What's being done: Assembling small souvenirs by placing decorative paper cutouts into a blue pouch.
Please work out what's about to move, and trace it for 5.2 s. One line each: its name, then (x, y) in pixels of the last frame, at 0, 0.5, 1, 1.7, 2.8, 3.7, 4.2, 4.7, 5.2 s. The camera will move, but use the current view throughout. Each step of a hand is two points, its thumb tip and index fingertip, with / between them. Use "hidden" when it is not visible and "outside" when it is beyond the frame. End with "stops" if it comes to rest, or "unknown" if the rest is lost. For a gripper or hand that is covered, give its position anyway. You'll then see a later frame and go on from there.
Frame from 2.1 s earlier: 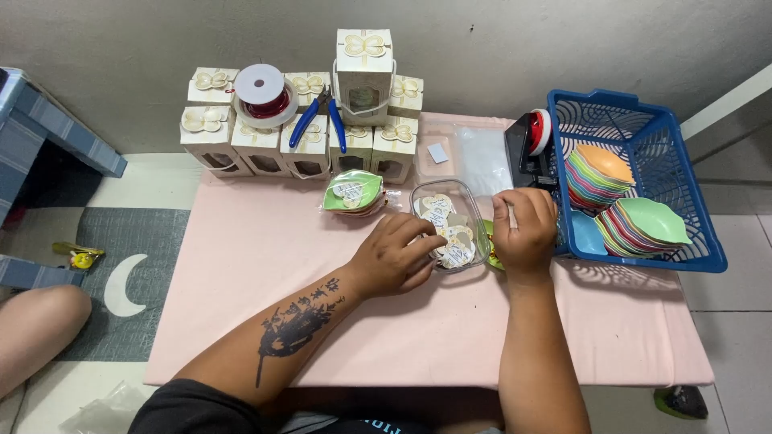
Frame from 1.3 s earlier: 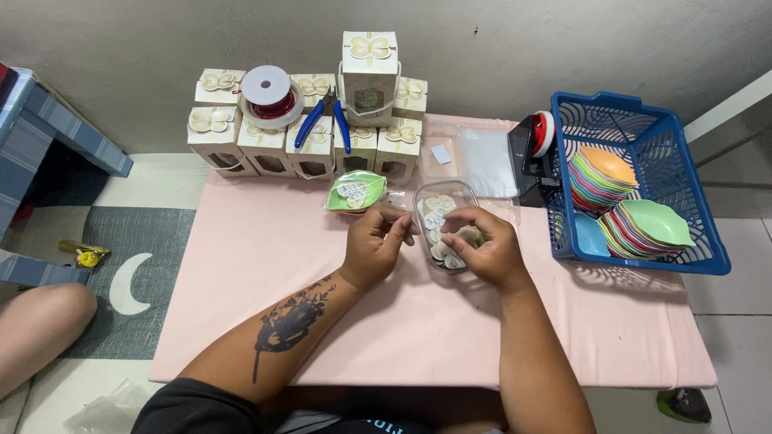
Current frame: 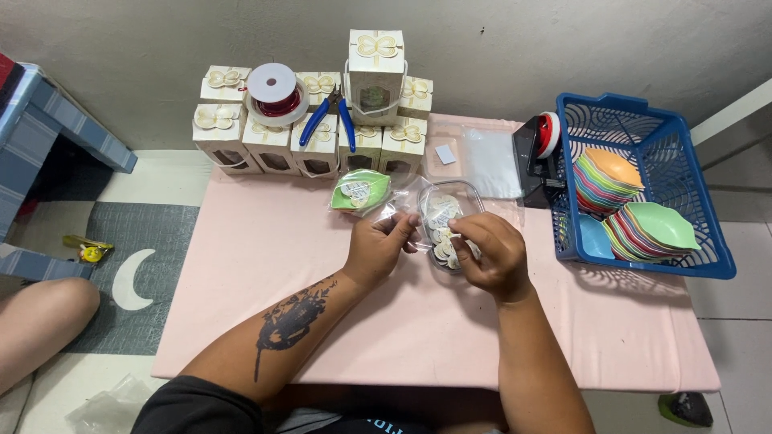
clear plastic bag: (413, 211) (421, 217) (434, 217) (443, 227) (423, 222) (421, 235) (408, 218) (402, 218) (394, 220)
left hand: (416, 216)/(417, 230) (433, 231)/(432, 227) (408, 213)/(423, 201) (413, 217)/(429, 200) (386, 200)/(401, 190) (391, 189)/(396, 195) (405, 213)/(424, 187) (423, 231)/(431, 203) (418, 222)/(422, 207)
right hand: (449, 233)/(448, 222) (449, 230)/(448, 221) (465, 218)/(466, 207) (482, 226)/(450, 201) (420, 257)/(402, 230) (439, 270)/(415, 249) (404, 271)/(400, 220) (395, 290)/(392, 233) (501, 227)/(489, 224)

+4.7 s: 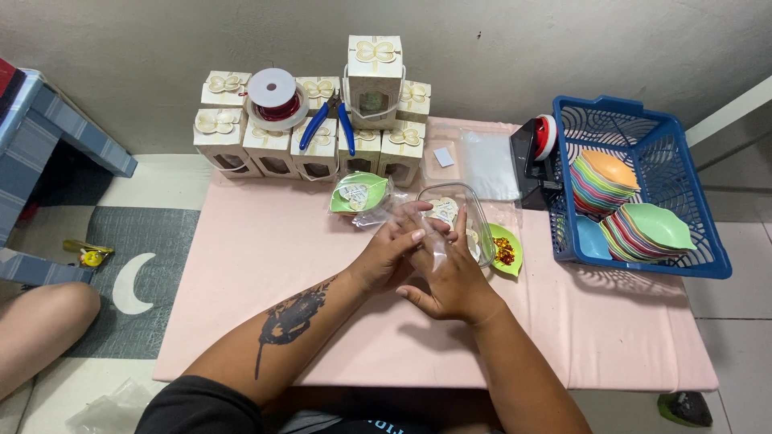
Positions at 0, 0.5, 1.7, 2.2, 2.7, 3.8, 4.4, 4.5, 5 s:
clear plastic bag: (402, 221) (394, 222) (391, 221) (390, 219) (366, 224) (403, 219) (437, 209) (440, 212) (437, 217)
blue leaf-shaped dish: (589, 239) (589, 239) (583, 236) (596, 193) (467, 215) (413, 226) (445, 217) (447, 220) (439, 221)
left hand: (422, 233)/(430, 205) (418, 224)/(421, 209) (418, 229)/(418, 213) (415, 233)/(415, 213) (408, 229)/(388, 190) (420, 230)/(404, 196) (407, 216)/(419, 197) (408, 218)/(417, 199) (419, 225)/(416, 199)
right hand: (395, 292)/(392, 235) (499, 228)/(487, 225) (592, 213)/(589, 210) (632, 193)/(624, 159) (492, 214)/(495, 217) (447, 224)/(448, 214) (483, 203)/(476, 207) (491, 199)/(483, 202) (470, 206)/(472, 203)

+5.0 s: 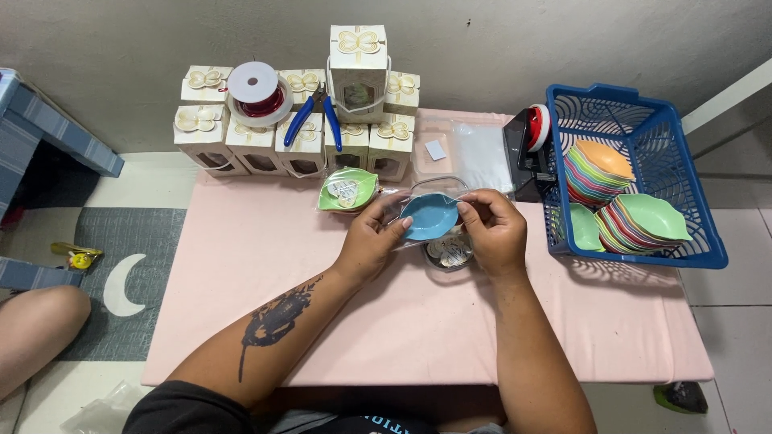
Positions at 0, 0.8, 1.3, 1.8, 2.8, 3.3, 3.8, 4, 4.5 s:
clear plastic bag: (428, 212) (430, 213) (427, 213) (425, 213) (419, 211) (407, 207) stops
blue leaf-shaped dish: (429, 217) (424, 219) (421, 218) (420, 217) (412, 216) (401, 209) stops
left hand: (411, 221)/(407, 194) (383, 207)/(394, 185) (402, 212)/(402, 185) (401, 210)/(401, 189) (397, 208)/(401, 189) (366, 204)/(376, 183) (373, 208)/(383, 184) stops
right hand: (461, 201)/(463, 198) (474, 197)/(469, 197) (474, 199)/(470, 199) (454, 206)/(456, 195) (473, 202)/(455, 190) (438, 226)/(443, 204) (430, 236)/(438, 207) (430, 237)/(438, 206) (450, 213)/(454, 207)

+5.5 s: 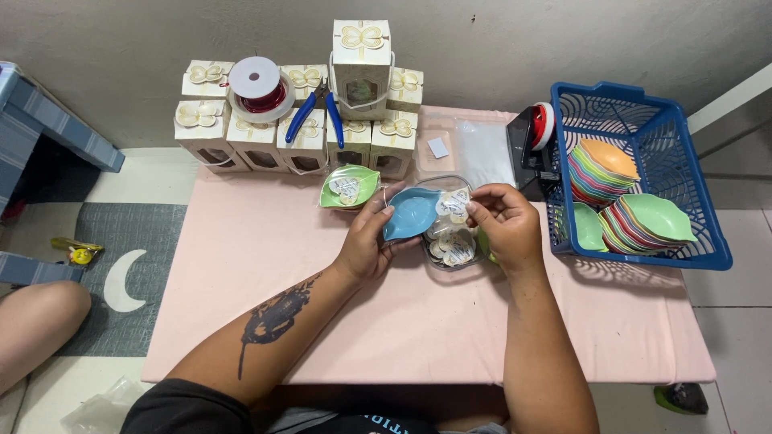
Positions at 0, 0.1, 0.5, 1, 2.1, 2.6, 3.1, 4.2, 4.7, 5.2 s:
clear plastic bag: (420, 209) (420, 209) (421, 207) (425, 212) (428, 213) (428, 217) (429, 221) (432, 226) (430, 229) (423, 225)
blue leaf-shaped dish: (410, 212) (411, 211) (408, 209) (419, 214) (419, 218) (421, 221) (423, 226) (424, 231) (423, 234) (410, 226)
heart-shaped paper cutout: (452, 206) (451, 207) (432, 205) (412, 220) (411, 224) (412, 227) (413, 229) (415, 240) (412, 245) hidden
left hand: (389, 207)/(399, 185) (389, 207)/(399, 185) (387, 204)/(399, 185) (405, 219)/(405, 183) (414, 226)/(409, 185) (414, 234)/(412, 193) (420, 237)/(421, 196) (427, 249)/(423, 200) (427, 250)/(419, 210) (424, 240)/(411, 204)
right hand: (468, 202)/(475, 191) (468, 203)/(476, 194) (477, 201)/(455, 202) (454, 213)/(454, 194) (456, 208)/(466, 198) (463, 205)/(487, 183) (457, 207)/(479, 186) (454, 211)/(466, 198) (451, 217)/(464, 202) (491, 211)/(489, 191)

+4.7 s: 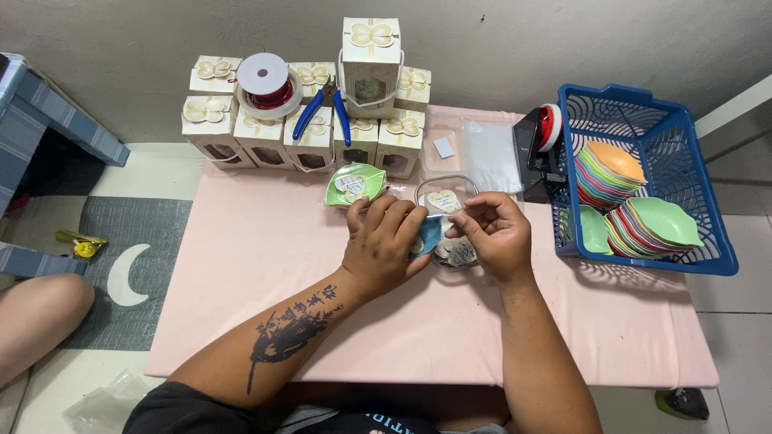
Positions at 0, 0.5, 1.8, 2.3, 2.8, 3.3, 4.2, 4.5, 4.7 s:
clear plastic bag: (434, 229) (428, 225) (419, 242) (418, 223) (425, 230) (429, 235) (426, 228) (431, 227) (435, 230)
blue leaf-shaped dish: (427, 234) (415, 225) (409, 249) (409, 221) (417, 231) (422, 237) (411, 229) (409, 229) (415, 232)
left hand: (431, 250)/(424, 210) (429, 240)/(416, 203) (415, 243)/(440, 237) (415, 236)/(416, 203) (431, 251)/(427, 211) (424, 249)/(435, 227) (424, 244)/(420, 205) (427, 235)/(414, 202) (423, 230)/(419, 203)
right hand: (456, 217)/(469, 202) (497, 211)/(495, 192) (444, 224)/(451, 228) (449, 253)/(459, 193) (444, 230)/(441, 228) (441, 233)/(442, 228) (464, 221)/(464, 199) (455, 238)/(442, 208) (448, 248)/(440, 203)

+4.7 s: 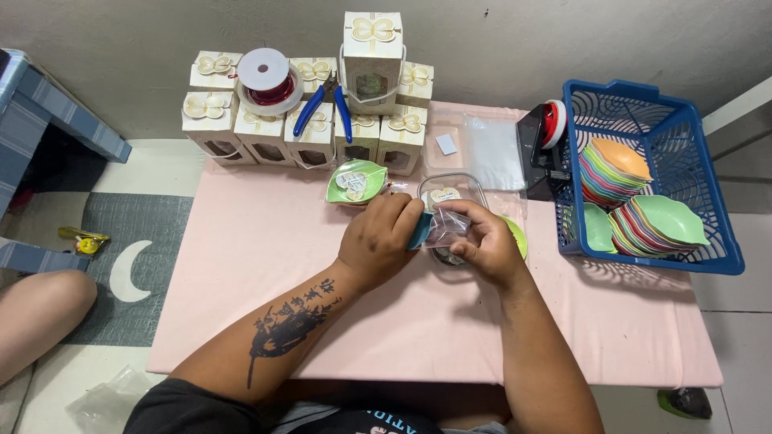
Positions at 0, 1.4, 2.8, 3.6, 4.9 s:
clear plastic bag: (437, 228) (430, 235) (421, 245) (418, 233) (405, 265)
blue leaf-shaped dish: (417, 230) (420, 241) (412, 247) (406, 234) (400, 266)
left hand: (424, 228)/(421, 202) (429, 246)/(427, 215) (438, 248)/(428, 238) (430, 227)/(422, 219) (434, 252)/(434, 253)
right hand: (450, 246)/(442, 201) (445, 230)/(441, 226) (440, 236)/(439, 231) (438, 244)/(441, 230) (437, 257)/(439, 248)

